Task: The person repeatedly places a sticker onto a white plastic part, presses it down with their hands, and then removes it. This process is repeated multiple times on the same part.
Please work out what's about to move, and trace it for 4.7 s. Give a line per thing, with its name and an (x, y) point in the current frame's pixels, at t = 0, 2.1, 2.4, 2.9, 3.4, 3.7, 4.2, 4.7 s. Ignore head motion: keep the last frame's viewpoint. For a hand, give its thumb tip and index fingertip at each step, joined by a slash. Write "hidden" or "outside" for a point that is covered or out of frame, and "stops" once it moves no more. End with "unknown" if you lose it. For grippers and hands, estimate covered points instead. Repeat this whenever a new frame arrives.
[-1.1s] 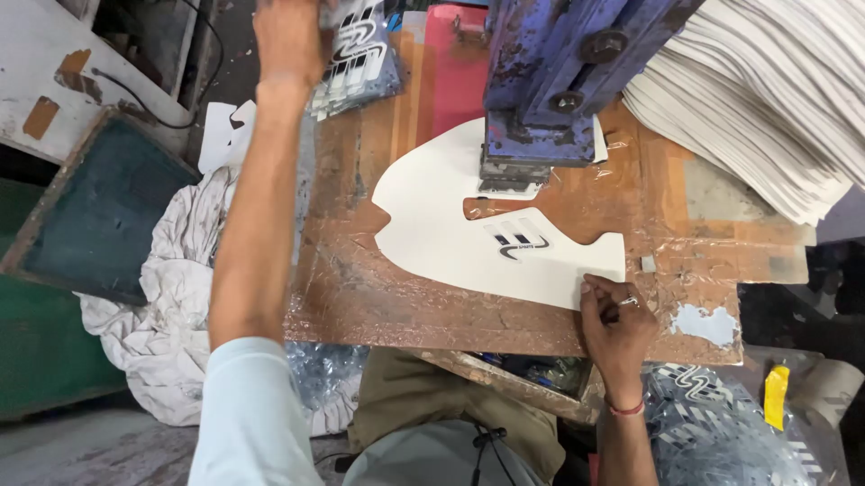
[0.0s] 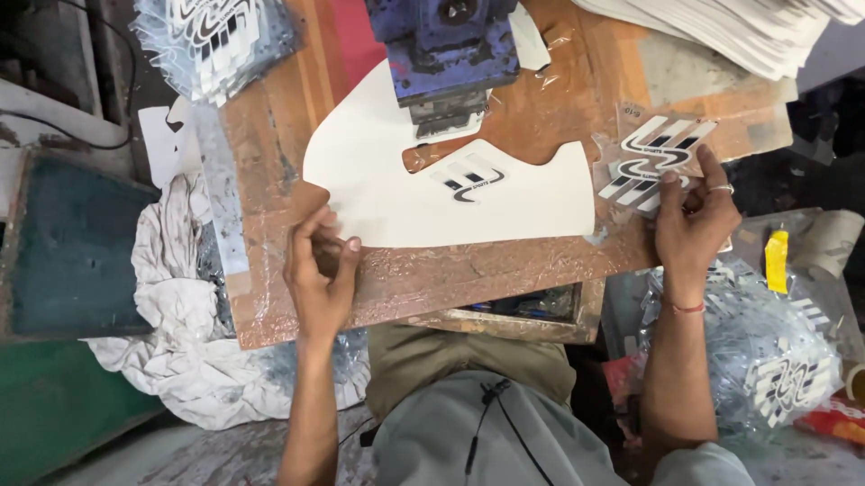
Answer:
white shoe upper with logo: (385, 175) (269, 299) (225, 299) stops
white shoe upper with logo: hidden outside (412, 229) (412, 189) (416, 176) (381, 178) (345, 185) (344, 174)
clear logo sticker sheet: (655, 162) (676, 187) (676, 187) (676, 187) (676, 187) (717, 210) (427, 156) (437, 120)
left hand: (353, 239)/(328, 210) (322, 212)/(280, 140) (360, 189)/(368, 126) (417, 156)/(363, 81) (420, 137)/(372, 79) (414, 176)/(401, 128) (412, 186)/(394, 134) (415, 177)/(384, 122)
right hand: (670, 174)/(700, 149) (832, 62)/(798, 32) (508, 316)/(486, 293) (496, 143)/(517, 81) (532, 119)/(549, 99) (737, 223)/(741, 214) (477, 160)/(465, 131) (474, 119)/(476, 93)

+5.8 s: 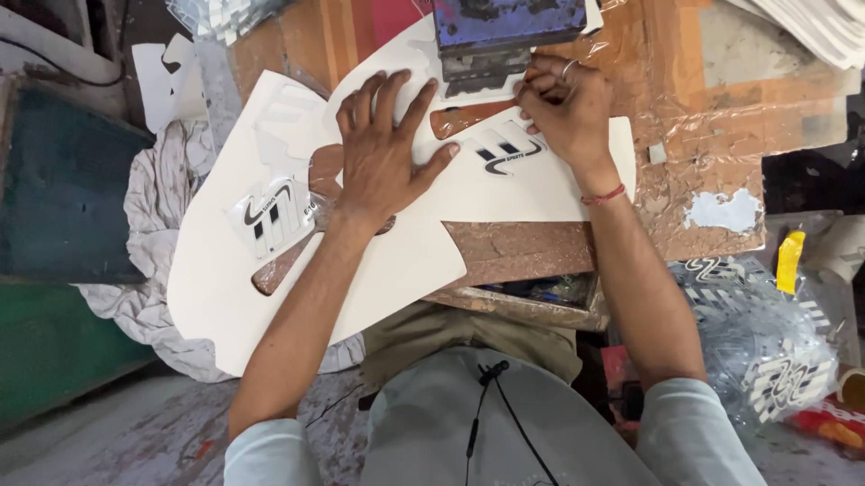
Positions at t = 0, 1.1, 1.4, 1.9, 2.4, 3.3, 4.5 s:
white shoe upper with logo: (241, 277) (246, 304) (330, 312) (327, 284) (315, 288) outside hidden
white shoe upper with logo: (419, 135) (450, 195) stops
clear logo sticker sheet: (277, 186) (249, 197) (371, 205) (409, 192) (633, 295) hidden hidden
clear logo sticker sheet: (487, 88) hidden hidden hidden hidden (449, 69) (449, 69)
left hand: (455, 148)/(430, 86) (243, 197)/(209, 194) (350, 203)/(332, 172) (352, 152)/(328, 146) (336, 190)/(293, 142) (83, 146)/(61, 118) outside
right hand: (521, 87)/(524, 65) (562, 205)/(561, 192) (397, 219)/(405, 155) (408, 231)/(416, 216) (635, 319)/(622, 312) (601, 232)/(606, 212) (568, 208)/(574, 198)

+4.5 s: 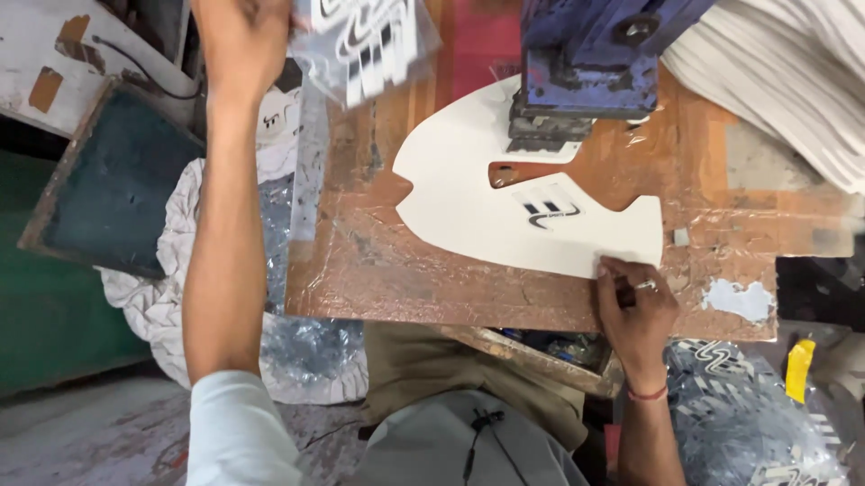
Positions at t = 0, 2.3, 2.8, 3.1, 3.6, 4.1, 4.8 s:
white shoe upper with logo: (466, 182) (322, 260) (287, 261) stops
white shoe upper with logo: hidden hidden (580, 222) (525, 247) (528, 206) (502, 190) (470, 179)
clear logo sticker sheet: (534, 135) (365, 199) (333, 187) stops
clear logo sticker sheet: (365, 38) (770, 264) (770, 264) (770, 264) (770, 264) (770, 264) (528, 198)
left hand: outside/(281, 13) (419, 216)/(379, 152) (452, 184)/(475, 124) (490, 227)/(477, 156) (516, 200)/(497, 108) (515, 164)/(478, 86) (489, 202)/(497, 155)

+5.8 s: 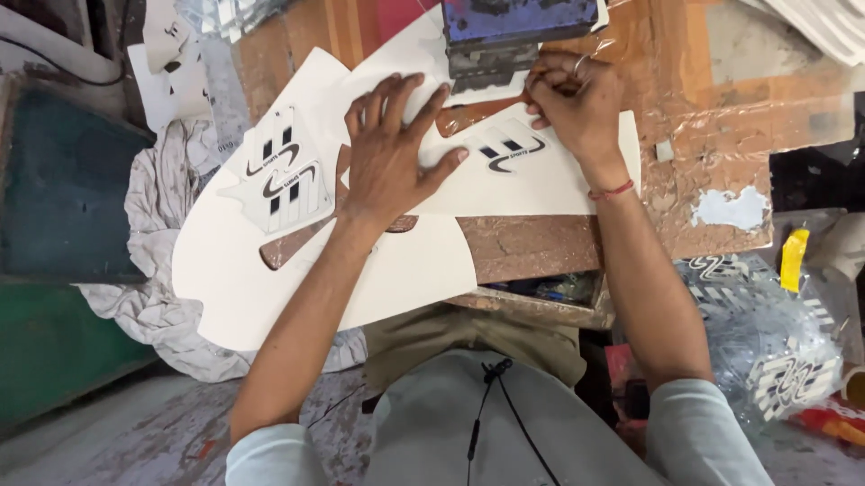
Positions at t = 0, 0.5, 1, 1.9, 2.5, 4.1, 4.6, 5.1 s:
white shoe upper with logo: (250, 263) (250, 263) (270, 258) (362, 277) (357, 277) (170, 46) stops
white shoe upper with logo: (426, 135) (429, 127) (488, 152) (488, 152) (488, 152) (430, 132) (330, 203) (295, 263)
clear logo sticker sheet: (280, 175) (280, 175) (295, 164) (375, 182) (394, 366) (701, 157) (748, 155) (748, 155)
clear logo sticker sheet: (487, 86) (489, 81) hidden hidden hidden hidden (353, 108) (305, 179)
left hand: (465, 149)/(442, 87) (467, 149)/(442, 86) (308, 145)/(255, 90) (367, 166)/(342, 146) (406, 343)/(399, 340) (444, 27)/(414, 17) (331, 115)/(294, 108) (355, 186)/(297, 107)
right hand: (537, 77)/(531, 65) (535, 74)/(533, 61) (575, 164)/(580, 148) (421, 159)/(400, 120) (419, 225)/(398, 176) (686, 164)/(689, 169) unknown

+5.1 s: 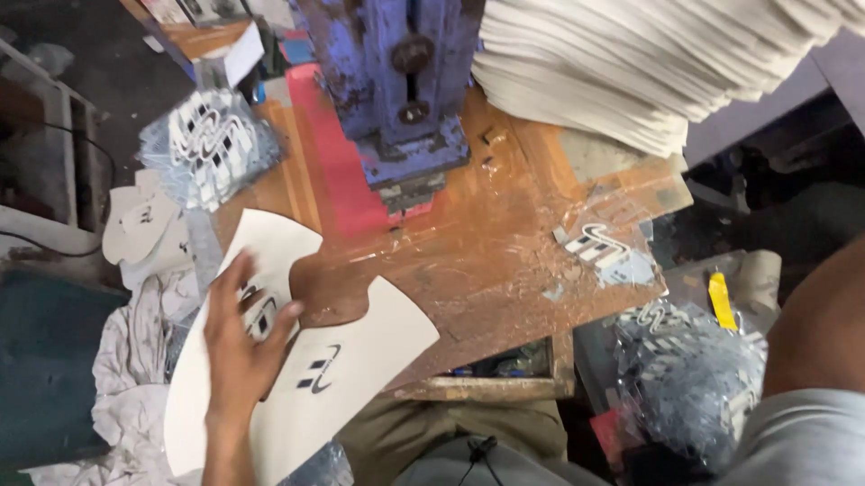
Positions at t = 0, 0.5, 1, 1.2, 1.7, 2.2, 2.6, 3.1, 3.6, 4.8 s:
white shoe upper with logo: (250, 385) (214, 384) stops
white shoe upper with logo: hidden (406, 294) (391, 256) (379, 243) (374, 243) (391, 241) (361, 254) (315, 270) (323, 265) (339, 262)
clear logo sticker sheet: (601, 236) (601, 236) (601, 236) (601, 236) (601, 236) (601, 236) (612, 269) (385, 239) (400, 211) (406, 210)
clear logo sticker sheet: (259, 308) (229, 307) stops
left hand: (298, 305)/(245, 252) (353, 267)/(361, 230) (391, 241)/(341, 176) (383, 221)/(338, 160) (382, 215)/(348, 175) (387, 225)/(368, 196) (390, 267)/(377, 227) (390, 269)/(371, 222) (397, 264)/(362, 218) (398, 260)/(366, 213)
right hand: (802, 130)/(782, 97) (490, 374)/(465, 344) (456, 221)/(462, 172) (444, 205)/(455, 151) (461, 190)/(466, 153) (505, 202)/(512, 169) (638, 275)/(648, 269) (414, 223)/(407, 212) (440, 198)/(435, 188) (442, 198)/(439, 184)

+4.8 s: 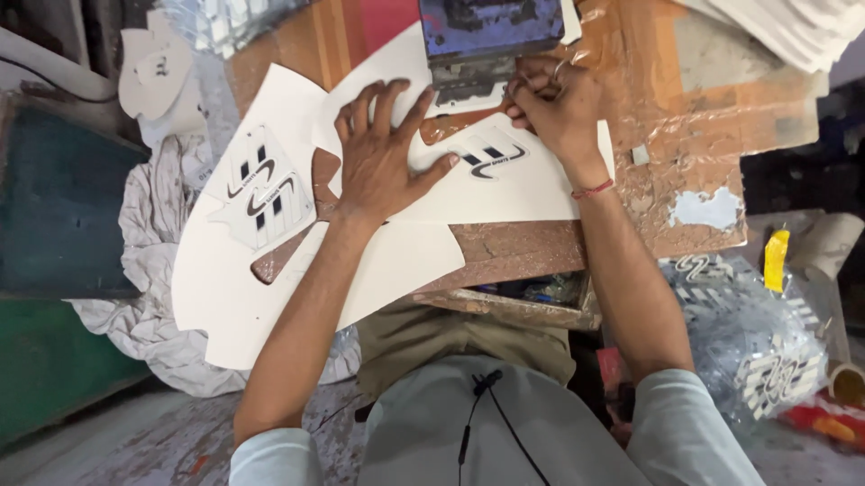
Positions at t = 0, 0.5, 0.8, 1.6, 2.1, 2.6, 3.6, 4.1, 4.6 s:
white shoe upper with logo: (243, 277) (245, 304) (292, 366) (319, 297) (352, 260) (229, 312) (149, 88) stops
white shoe upper with logo: (409, 142) (407, 169) (407, 169) (407, 169) (407, 169) (407, 169) (389, 180) (277, 281) (293, 268)
clear logo sticker sheet: (473, 94) hidden hidden hidden hidden hidden (404, 107) (303, 197) (299, 184)
clear logo sticker sheet: (259, 189) (238, 215) (277, 312) (311, 348) (487, 253) (652, 156) (672, 163) (716, 156) (716, 156)
left hand: (455, 157)/(425, 91) (223, 218)/(184, 196) (239, 307)/(193, 279) (346, 383)/(337, 387) (460, 266)/(449, 212) (176, 292)/(162, 275) (363, 86)/(344, 68) (265, 210)/(216, 182) (403, 191)/(364, 109)
right hand: (518, 83)/(518, 64) (579, 179)/(582, 172) (555, 217)/(564, 208) (397, 181)/(389, 166) (533, 261)/(523, 248) (689, 176)/(697, 152) (674, 150)/(682, 150) unknown

